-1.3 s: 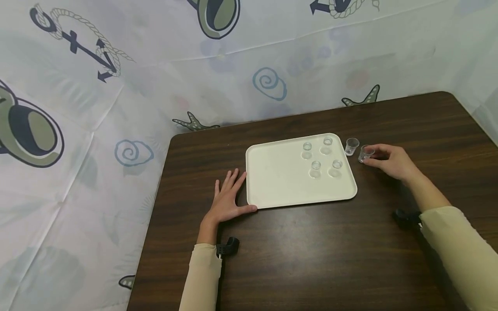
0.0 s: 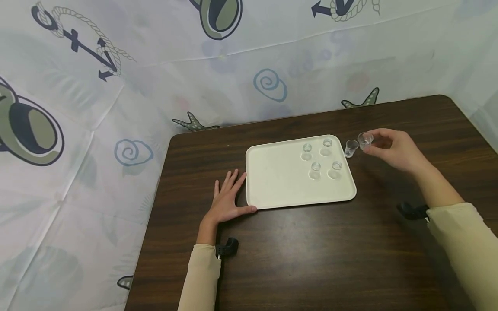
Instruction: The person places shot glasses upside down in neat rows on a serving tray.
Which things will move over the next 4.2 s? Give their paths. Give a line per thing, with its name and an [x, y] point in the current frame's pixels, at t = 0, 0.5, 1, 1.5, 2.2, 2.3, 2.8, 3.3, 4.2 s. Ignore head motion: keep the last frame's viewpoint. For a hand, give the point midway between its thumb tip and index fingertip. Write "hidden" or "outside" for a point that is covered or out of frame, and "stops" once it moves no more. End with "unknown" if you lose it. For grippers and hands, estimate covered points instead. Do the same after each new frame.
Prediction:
clear shot glass: [365, 141] [331, 139] [304, 148] [288, 151] hidden hidden hidden hidden [283, 156]
right hand: [356, 143] [326, 139] [298, 148] [287, 151] [280, 158] [278, 158] [275, 160] [273, 155] [315, 131]

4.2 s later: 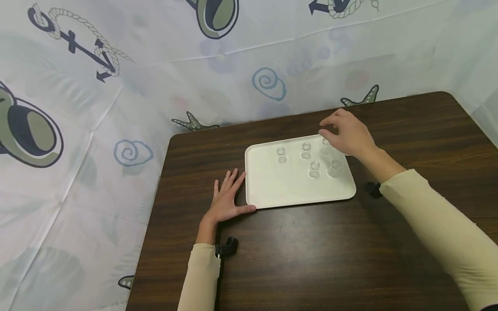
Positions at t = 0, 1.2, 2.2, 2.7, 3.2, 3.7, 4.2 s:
clear shot glass: hidden [350, 148] [353, 146] [363, 137] [347, 130] [308, 152] [290, 171]
right hand: [314, 130] [343, 149] [343, 148] [354, 138] [341, 133] [302, 152] [289, 167]

